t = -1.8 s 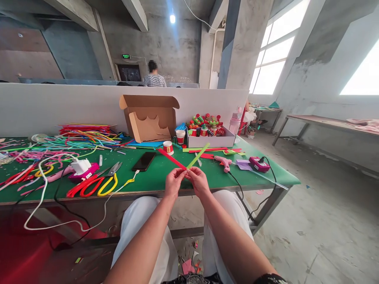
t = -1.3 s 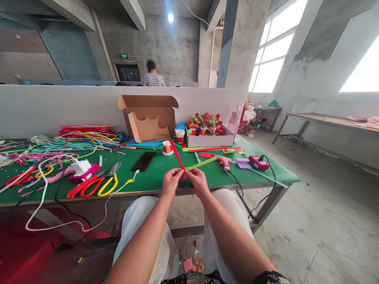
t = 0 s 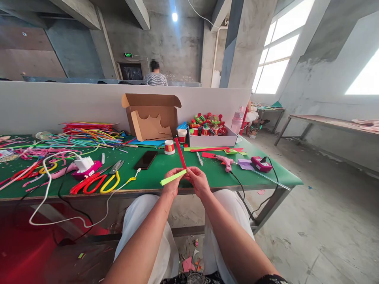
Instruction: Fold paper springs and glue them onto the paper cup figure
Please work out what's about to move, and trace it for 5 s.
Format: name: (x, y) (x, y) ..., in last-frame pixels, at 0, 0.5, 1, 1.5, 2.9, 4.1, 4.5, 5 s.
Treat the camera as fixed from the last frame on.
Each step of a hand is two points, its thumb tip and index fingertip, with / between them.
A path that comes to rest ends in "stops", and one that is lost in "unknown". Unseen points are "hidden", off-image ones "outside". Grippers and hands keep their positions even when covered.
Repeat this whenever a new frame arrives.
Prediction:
left hand: (188, 170)/(185, 170) (188, 170)/(186, 169) (187, 170)/(185, 169) (186, 168)/(184, 169) (176, 163)/(173, 164) (162, 159)/(160, 160) (169, 161)/(169, 164) (188, 169)/(186, 169)

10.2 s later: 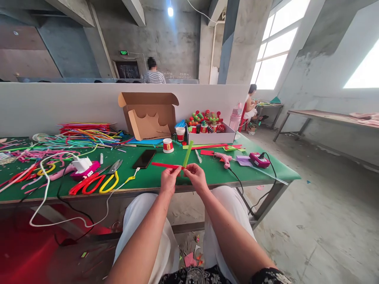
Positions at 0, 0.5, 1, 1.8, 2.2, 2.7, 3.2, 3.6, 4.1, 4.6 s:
right hand: (182, 169)/(186, 168) (189, 162)/(184, 170) (181, 175)/(182, 170) (183, 172)/(185, 169) (187, 168)/(186, 167) (187, 168)/(187, 165) (185, 170)/(187, 169) (183, 172)/(186, 171) (182, 171)/(185, 171) (184, 168)/(186, 169)

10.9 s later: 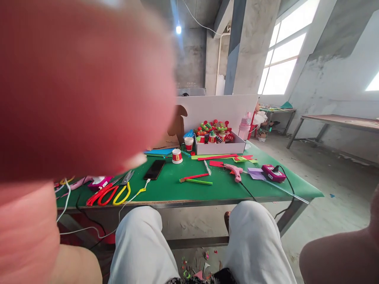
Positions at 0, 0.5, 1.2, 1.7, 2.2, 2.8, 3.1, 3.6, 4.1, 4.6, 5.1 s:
red and green folded paper spring: (187, 179) (187, 179) (190, 178) (184, 175) (192, 170) (196, 176) (194, 174) (195, 174) (193, 176) (194, 176) (197, 173)

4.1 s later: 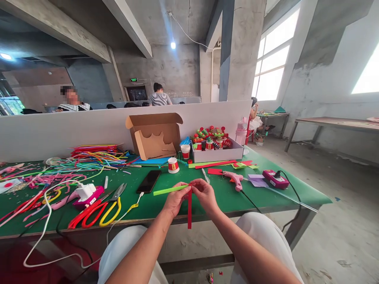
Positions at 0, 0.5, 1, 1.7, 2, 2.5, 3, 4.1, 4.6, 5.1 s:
left hand: (193, 186)/(188, 187) (194, 187)/(191, 189) (180, 179)/(181, 180) (193, 185)/(191, 187) (192, 188)/(190, 189) (192, 185)/(189, 187) (192, 186)/(190, 185) (187, 185)/(183, 186) (190, 188)/(188, 187) (192, 187)/(188, 187)
right hand: (189, 186)/(191, 185) (190, 185)/(192, 185) (194, 183)/(195, 183) (191, 187)/(193, 188) (189, 189)/(192, 190) (189, 187)/(190, 187) (191, 185)/(191, 185) (219, 167)/(219, 169) (191, 187)/(192, 189) (190, 187)/(189, 186)

